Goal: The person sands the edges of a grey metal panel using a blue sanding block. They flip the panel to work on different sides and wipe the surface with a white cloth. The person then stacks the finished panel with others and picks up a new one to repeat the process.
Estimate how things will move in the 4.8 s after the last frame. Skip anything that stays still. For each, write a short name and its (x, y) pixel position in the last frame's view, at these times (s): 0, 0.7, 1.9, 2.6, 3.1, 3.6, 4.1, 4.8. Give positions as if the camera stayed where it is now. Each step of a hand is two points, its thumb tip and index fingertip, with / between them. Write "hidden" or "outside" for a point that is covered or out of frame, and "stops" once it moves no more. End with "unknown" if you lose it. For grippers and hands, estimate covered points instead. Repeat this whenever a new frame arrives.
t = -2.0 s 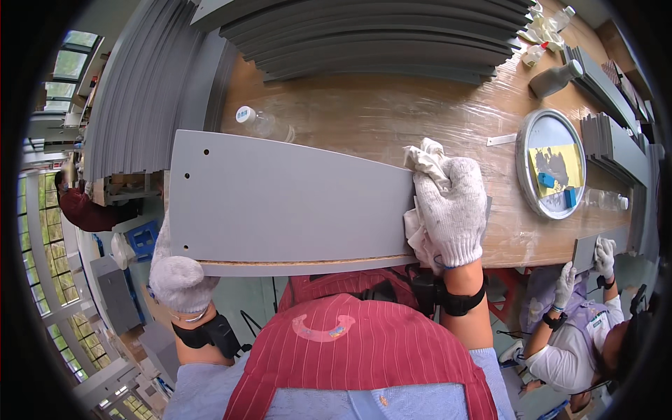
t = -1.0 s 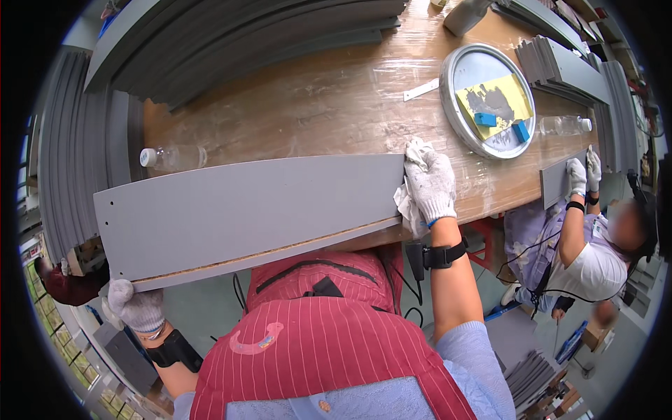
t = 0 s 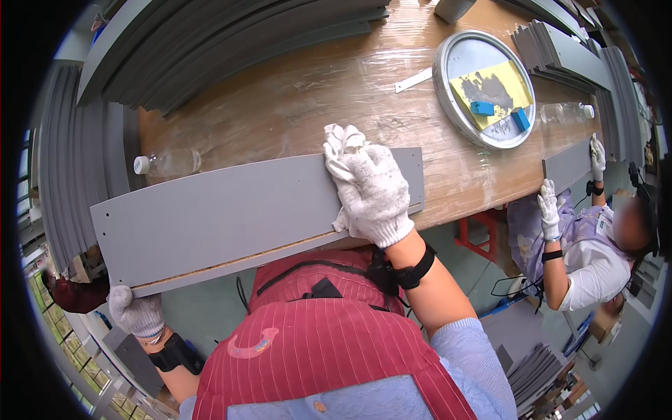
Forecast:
grey tapered panel with groove: (262, 212) (217, 218) (97, 223) (85, 191) (110, 169) (112, 159) stops
white cloth: (342, 157) (434, 188) (451, 165) stops
left hand: (124, 293)/(123, 253) (134, 284)/(126, 226) (94, 246)/(92, 219) (131, 268)/(134, 244) (134, 234)/(138, 224) (143, 232)/(153, 240) (111, 213)/(120, 213) (111, 90)/(92, 86)
right hand: (347, 175)/(348, 157) (419, 118)/(417, 99) (139, 246)/(152, 213) (88, 176)/(96, 171) (133, 164)/(139, 157) (137, 162)/(146, 146) (130, 216)/(137, 203) (225, 116)/(236, 106)

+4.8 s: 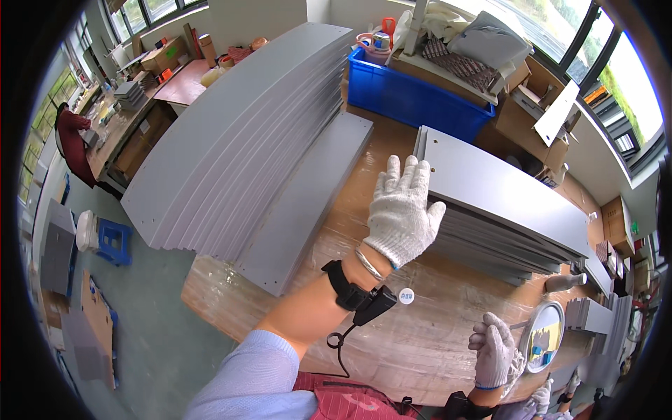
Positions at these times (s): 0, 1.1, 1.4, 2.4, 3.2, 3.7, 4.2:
grey tapered panel with groove: (509, 191) (505, 291) (453, 353) (400, 349) (395, 351) (398, 355) (403, 354)
white cloth: (514, 370) hidden hidden (508, 369) (459, 340) (477, 340) (464, 372)
left hand: (438, 205)/(420, 163) (429, 310)/(438, 283) (363, 350)/(379, 329) (314, 335)/(320, 316) (318, 327)/(318, 316) (324, 330)/(323, 316) (325, 337)/(331, 320)
right hand: (494, 326)/(488, 316) (497, 322)/(485, 310) (526, 371)/(519, 362) (513, 373)/(517, 371) (448, 358)/(457, 345) (462, 351)/(470, 343) (465, 358)/(466, 351)

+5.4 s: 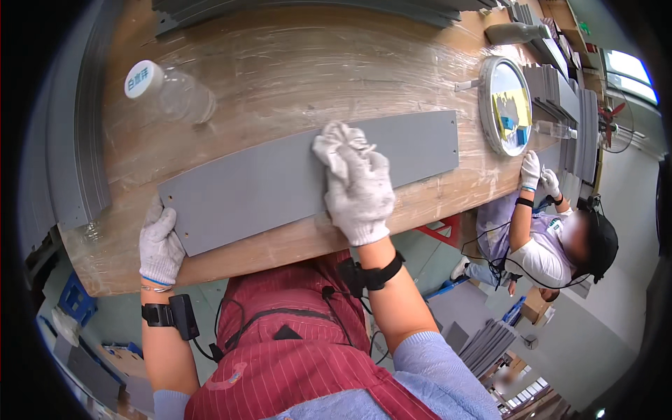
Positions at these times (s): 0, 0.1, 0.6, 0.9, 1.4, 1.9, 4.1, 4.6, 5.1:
grey tapered panel with groove: (304, 176) (316, 173) (303, 177) (287, 177) (282, 185) (284, 186) (287, 167) (296, 159) (294, 153)
white cloth: (338, 147) (441, 146) (368, 129) (390, 118) (246, 253) (174, 211) hidden hidden hidden
thin metal blade: (466, 85) (466, 85) (466, 85) (466, 85) hidden hidden hidden (444, 64) (441, 66)
left hand: (171, 209)/(173, 183) (168, 210)/(170, 185) (135, 198)/(172, 186) (138, 198)/(182, 180) (152, 184)/(197, 172) (157, 184)/(200, 173) (146, 182)/(167, 189) (155, 176)/(179, 179) (162, 170)/(185, 171)
right hand: (330, 173)/(333, 152) (433, 159)/(444, 146) (383, 147)/(382, 124) (393, 131)/(400, 105) (260, 277)/(246, 261) (182, 211)/(179, 194) (452, 74)/(458, 74) (451, 75)/(453, 77) (441, 78)/(444, 76)

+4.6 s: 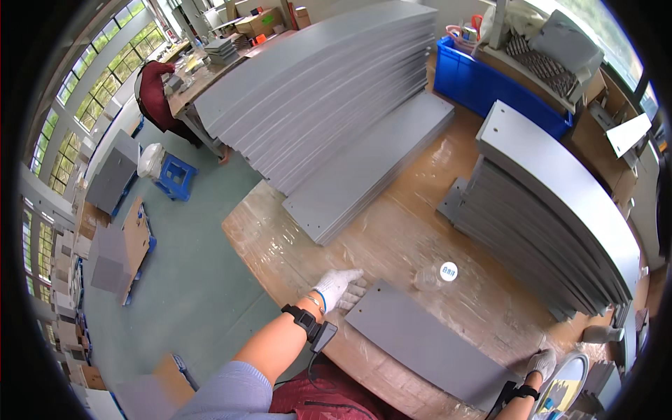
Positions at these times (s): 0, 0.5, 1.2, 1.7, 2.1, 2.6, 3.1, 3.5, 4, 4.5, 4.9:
grey tapered panel with groove: (430, 344) (432, 340) (423, 339) (418, 337) (417, 335) (419, 334) (422, 337) (433, 354) (441, 373) (436, 349) (438, 351)
thin metal blade: (543, 343) (540, 344) (393, 288) (387, 297) (370, 309) (362, 311) (474, 322) (459, 391) (434, 378) (403, 340) (513, 381)
left hand: (361, 269)/(364, 284) (367, 271)/(370, 284) (368, 268)/(373, 284) (368, 266)/(374, 285) (368, 266)/(372, 285) (366, 263)/(370, 285) (359, 260)/(360, 280) (361, 278)/(360, 279) (343, 319)/(370, 307) (343, 310)/(356, 300) (352, 286)/(354, 283)
right hand: (542, 353)/(542, 356) (534, 353)/(537, 352) (394, 303)/(396, 291) (388, 321)/(380, 306) (382, 326)/(372, 310) (380, 317)/(373, 303) (465, 333)/(473, 325) (459, 401)/(453, 400) (427, 386)/(424, 383) (381, 342)/(388, 330) (504, 381)/(507, 382)

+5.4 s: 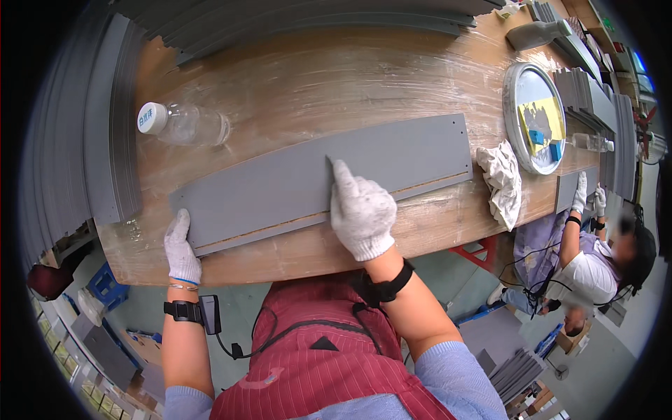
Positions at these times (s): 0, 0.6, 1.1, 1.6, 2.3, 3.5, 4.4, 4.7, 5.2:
grey tapered panel with groove: (320, 181) (327, 184) (333, 181) (306, 184) (287, 186) (268, 195) (236, 197) (237, 196) (230, 197)
thin metal blade: (331, 163) (401, 147) (477, 146) (459, 122) (284, 184) (226, 206) (175, 193) (178, 205) (187, 224)
left hand: (183, 210)/(189, 206) (181, 215)/(185, 209) (178, 215)/(183, 210) (179, 213)/(188, 209) (178, 213)/(201, 202) (162, 214)/(211, 195) stops
right hand: (335, 193)/(331, 165) (403, 172)/(409, 147) (472, 155)/(480, 144) (449, 132)/(458, 119) (315, 193)/(308, 172) (259, 216)/(242, 201) (208, 203)/(189, 193) (207, 209)/(183, 199) (207, 198)/(185, 191)

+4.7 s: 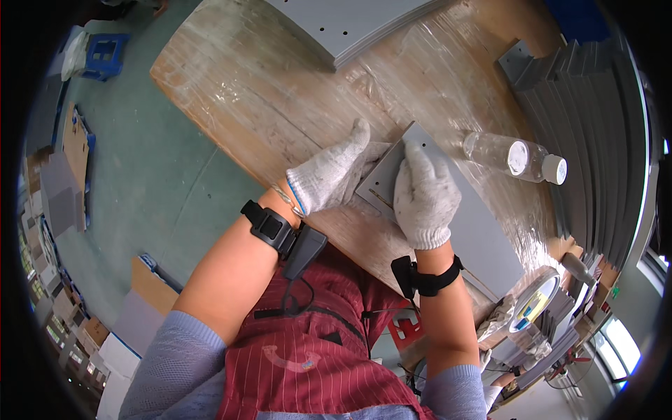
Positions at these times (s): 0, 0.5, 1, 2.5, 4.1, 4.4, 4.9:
grey tapered panel with groove: (460, 215) (460, 212) (457, 210) (455, 232) (427, 223) (434, 223) (451, 235)
white cloth: (498, 317) (498, 317) (498, 317) (498, 317) (482, 325) (516, 253) (348, 283)
thin metal blade: (405, 144) (393, 169) (380, 195) (417, 151) (539, 272) stops
left hand: (360, 117)/(398, 147) (364, 116)/(401, 150) (347, 109)/(398, 156) (380, 186)/(385, 162) (343, 126)/(344, 125) (359, 122)/(365, 133) (378, 140)/(386, 150)
right hand: (400, 169)/(403, 140) (409, 162)/(409, 135) (393, 205)/(388, 187) (410, 170)/(423, 156) (491, 317)/(492, 310) (500, 251)/(516, 250) (352, 272)/(347, 255)

